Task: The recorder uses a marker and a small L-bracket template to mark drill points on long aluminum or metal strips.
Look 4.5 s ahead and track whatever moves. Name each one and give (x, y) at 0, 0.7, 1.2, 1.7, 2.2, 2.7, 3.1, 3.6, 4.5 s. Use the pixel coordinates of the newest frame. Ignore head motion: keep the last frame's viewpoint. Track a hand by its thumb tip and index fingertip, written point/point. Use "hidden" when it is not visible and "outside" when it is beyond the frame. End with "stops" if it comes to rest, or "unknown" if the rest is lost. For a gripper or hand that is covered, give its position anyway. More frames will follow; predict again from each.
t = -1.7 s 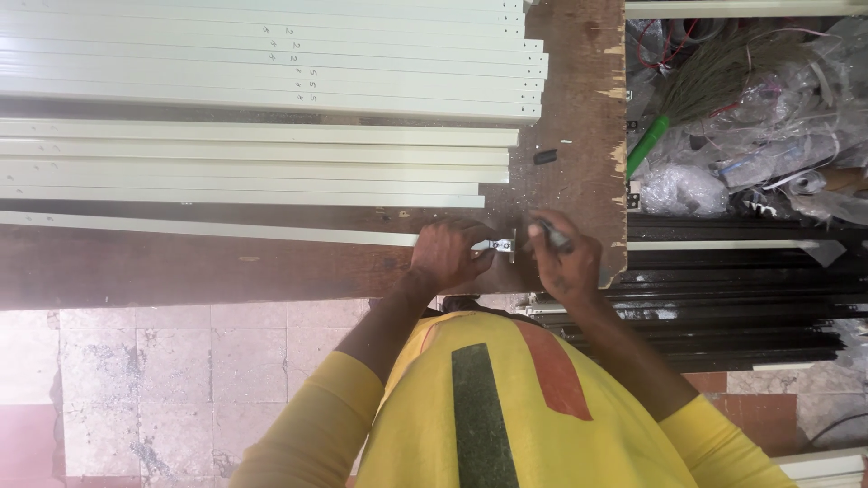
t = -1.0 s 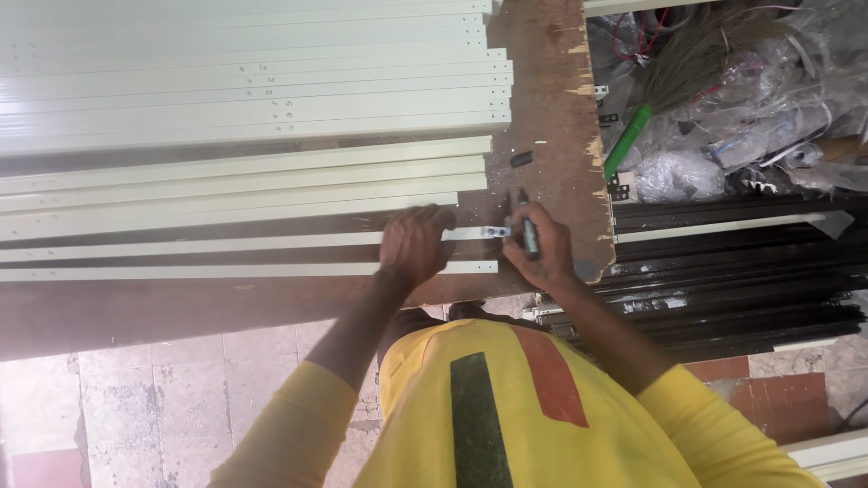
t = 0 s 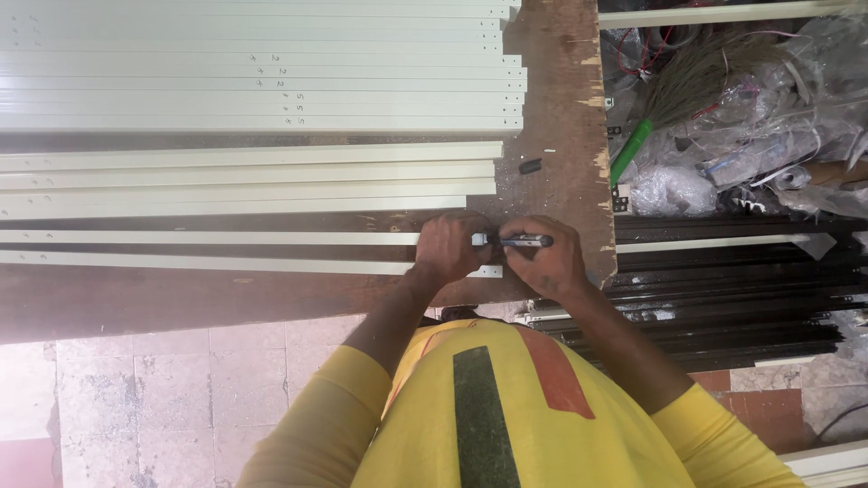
black marker pen: (523, 241) (549, 236) (509, 228) (532, 226) (510, 226) (534, 227) (530, 215) (548, 219) (518, 225)
small metal L-bracket: (487, 240) (519, 233) (484, 228) (488, 228) (480, 230) (506, 230) (502, 217) (497, 220) (495, 223)
long white metal strip: (244, 206) (234, 202) (249, 223) (246, 224) (235, 221) (245, 245) stops
long white metal strip: (244, 191) (244, 191) (244, 191) (244, 191) (244, 191) (244, 191) (251, 210) (244, 208) (237, 212)
left hand: (488, 248)/(490, 233) (446, 223)/(448, 206) (495, 239)/(487, 216) (490, 239)/(485, 222) (490, 239)/(488, 224) (478, 229)/(477, 209) (481, 226)/(480, 208) (499, 228)/(498, 214) (496, 233)/(496, 217)
right hand: (507, 247)/(506, 232) (526, 243)/(536, 229) (495, 241)/(502, 220) (513, 226)/(515, 218) (496, 231)/(501, 219) (512, 237)/(522, 220) (511, 229)/(521, 207) (525, 216)/(524, 213) (507, 233)/(513, 215)

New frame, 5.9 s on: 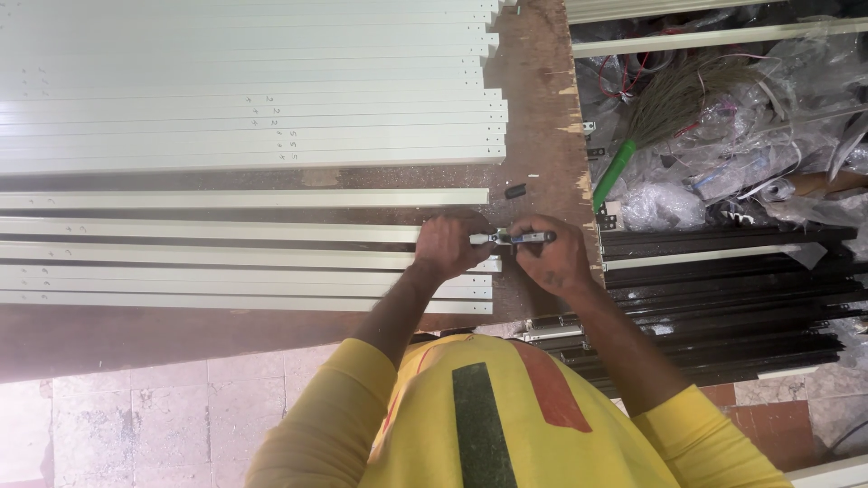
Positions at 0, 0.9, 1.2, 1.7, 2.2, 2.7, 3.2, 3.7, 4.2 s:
black marker pen: (528, 239) (562, 234) (557, 234) (550, 231) (544, 221) (522, 226) (532, 208) (521, 221) (557, 220)
small metal L-bracket: (492, 239) (532, 233) (526, 232) (521, 230) (496, 224) (489, 225) (495, 226) (488, 224) (528, 213)
long white metal strip: (244, 198) (246, 204) (250, 206) (256, 211) (241, 215) stops
left hand: (494, 247)/(490, 235) (480, 222)/(481, 207) (484, 222)/(493, 210) (477, 210)/(488, 195) (490, 230)/(487, 219) (486, 230)/(485, 223) (483, 233)/(484, 223) (483, 231)/(483, 223) (475, 225)/(464, 195)
right hand: (515, 243)/(516, 229) (537, 241)/(550, 226) (534, 242)/(545, 228) (530, 240)/(538, 224) (524, 217)/(523, 200) (510, 228)/(513, 216) (504, 216)/(519, 211) (505, 224)/(509, 211) (535, 222)/(544, 207)

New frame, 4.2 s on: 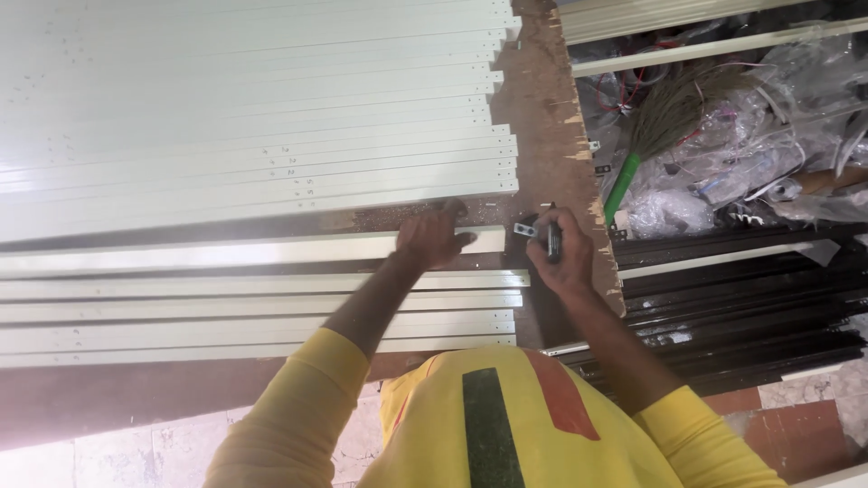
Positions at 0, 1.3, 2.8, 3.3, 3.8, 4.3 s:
black marker pen: (553, 236) (537, 241) (564, 237) (573, 253) (551, 254) (547, 254)
small metal L-bracket: (525, 230) (492, 245) (538, 231) (543, 250) (527, 253) (504, 256)
long white metal strip: (244, 285) (244, 285) (244, 285) (268, 272) stops
long white metal strip: (244, 251) (261, 255) (251, 243) (270, 227) stops
left hand: (474, 245)/(461, 217) (506, 259)/(500, 234) (476, 257)/(488, 223) (489, 269)/(477, 235) (469, 266)/(472, 254) (514, 267)/(514, 233)
right hand: (531, 239)/(540, 225) (522, 240)/(520, 224) (546, 240)/(558, 220) (550, 260)/(564, 241) (536, 263)/(545, 242) (531, 252)/(532, 236)

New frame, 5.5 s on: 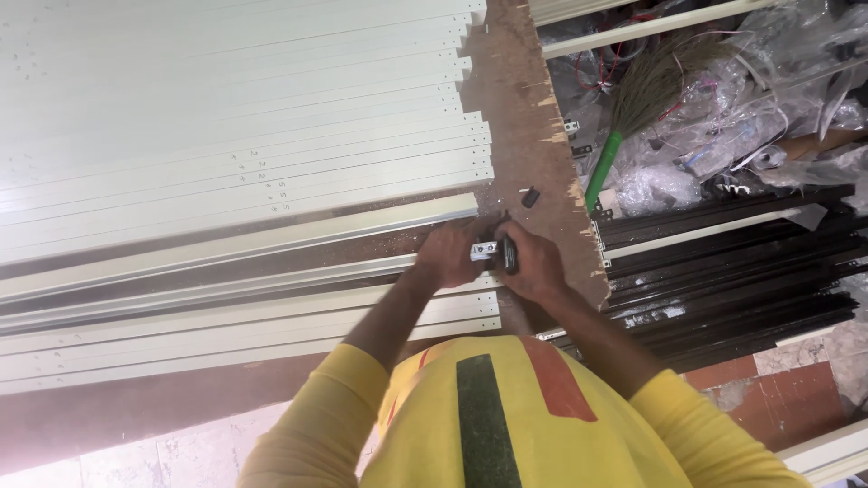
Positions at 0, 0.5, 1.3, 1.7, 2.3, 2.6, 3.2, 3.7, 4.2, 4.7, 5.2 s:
black marker pen: (509, 248) (560, 238) (517, 236) (503, 236) (514, 238) (491, 244) (524, 220) (541, 236) (535, 245) (529, 246) (494, 241)
small metal L-bracket: (486, 249) (532, 238) (493, 241) (483, 242) (469, 250) (469, 250) (471, 251) (519, 232) (509, 245) (503, 246) (473, 246)
long white metal strip: (244, 329) (244, 329) (244, 329) (244, 329) (244, 329) (244, 329) (244, 329) (244, 329) (224, 313) (229, 302) (226, 294)
long white metal strip: (244, 313) (237, 298) (234, 282) (238, 284) (235, 288) (230, 286) (225, 287) (222, 276) (223, 264) stops
long white metal strip: (244, 286) (223, 254) stops
left hand: (486, 261)/(494, 217) (462, 273)/(457, 256) (446, 256)/(447, 242) (466, 257)/(468, 231) (485, 269)/(478, 236) (483, 265)/(477, 232) (483, 267)/(475, 233) (435, 254)/(445, 237) (449, 256)/(440, 245) (435, 274)/(439, 238) (440, 258)/(441, 244)
right hand: (498, 259)/(503, 234) (540, 243)/(551, 226) (503, 246)/(510, 227) (491, 250)/(496, 225) (492, 239)/(492, 235) (478, 249)/(481, 237) (495, 229)/(499, 224) (526, 243)/(532, 227) (516, 257)/(526, 240) (511, 256)/(520, 240) (486, 258)/(485, 237)

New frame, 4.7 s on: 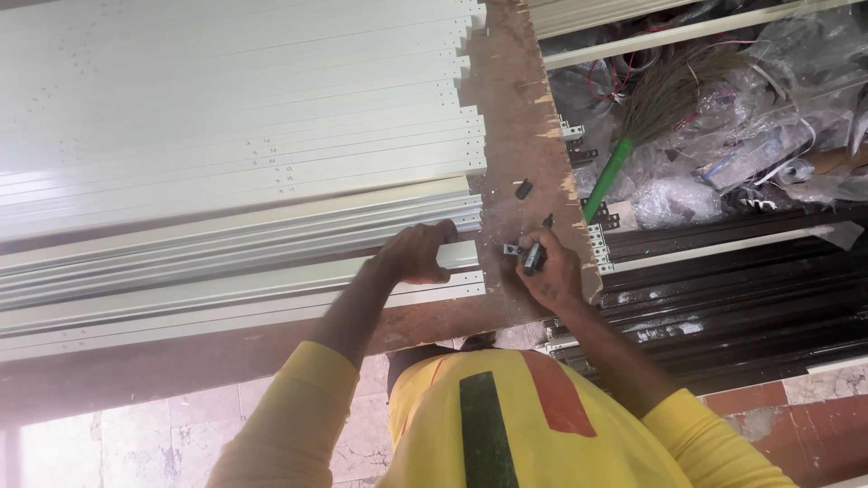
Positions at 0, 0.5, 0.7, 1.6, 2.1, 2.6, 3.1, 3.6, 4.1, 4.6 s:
black marker pen: (537, 249) (502, 243) (494, 247) (507, 244) (482, 250) (495, 248) (563, 250) (525, 251) (503, 258) (508, 262)
small metal L-bracket: (511, 249) (482, 248) (473, 248) (470, 256) (467, 257) (475, 255) (534, 253) (500, 260) (482, 264) (468, 266)
left hand: (443, 274)/(448, 239) (449, 259)/(451, 245) (449, 260)/(450, 249) (483, 271)/(476, 238) (485, 269)/(471, 248) (463, 267)/(470, 243) (447, 267)/(440, 269) (436, 291)/(438, 256) (445, 276)/(432, 266) (485, 281)/(474, 246)
right hand: (519, 260)/(528, 243) (494, 260)/(493, 239) (490, 262)/(485, 244) (489, 247)/(492, 241) (473, 257)/(472, 245) (487, 260)/(490, 245) (544, 261)/(549, 248) (510, 267)/(514, 252) (494, 273)/(492, 255) (494, 271)/(493, 256)

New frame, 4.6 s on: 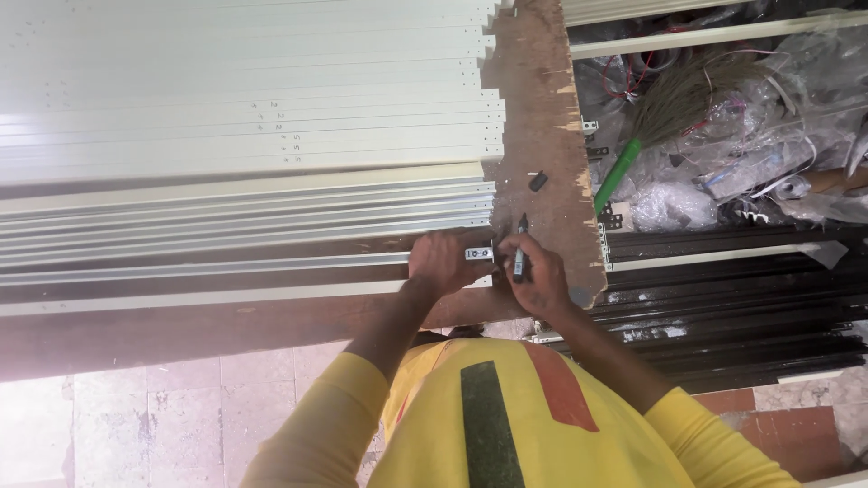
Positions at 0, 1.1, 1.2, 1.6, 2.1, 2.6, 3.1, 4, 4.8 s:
black marker pen: (521, 252) (504, 254) (501, 256) (524, 250) (579, 249) (539, 258) (517, 266) (508, 269) (546, 241)
small metal L-bracket: (479, 253) (480, 255) (479, 255) (483, 253) (551, 246) (513, 263) (484, 269) (486, 271) (516, 246)
long white metal strip: (244, 294) (244, 294) (244, 294) (244, 294) (238, 297) (248, 287) (249, 283) (254, 284) (249, 274)
left hand: (495, 270)/(486, 233) (482, 271)/(480, 241) (486, 269)/(487, 241) (497, 271)/(473, 238) (456, 275)/(459, 259) (444, 292)/(454, 259) (483, 284)/(487, 249) (494, 285)/(494, 255) (449, 259)/(461, 240)
right hand: (506, 260)/(506, 245) (498, 260)/(494, 246) (494, 261)/(489, 246) (507, 243)/(511, 233) (557, 257)/(566, 238) (524, 273)/(529, 254) (508, 281)/(505, 254) (499, 277)/(497, 261) (517, 260)/(527, 247)

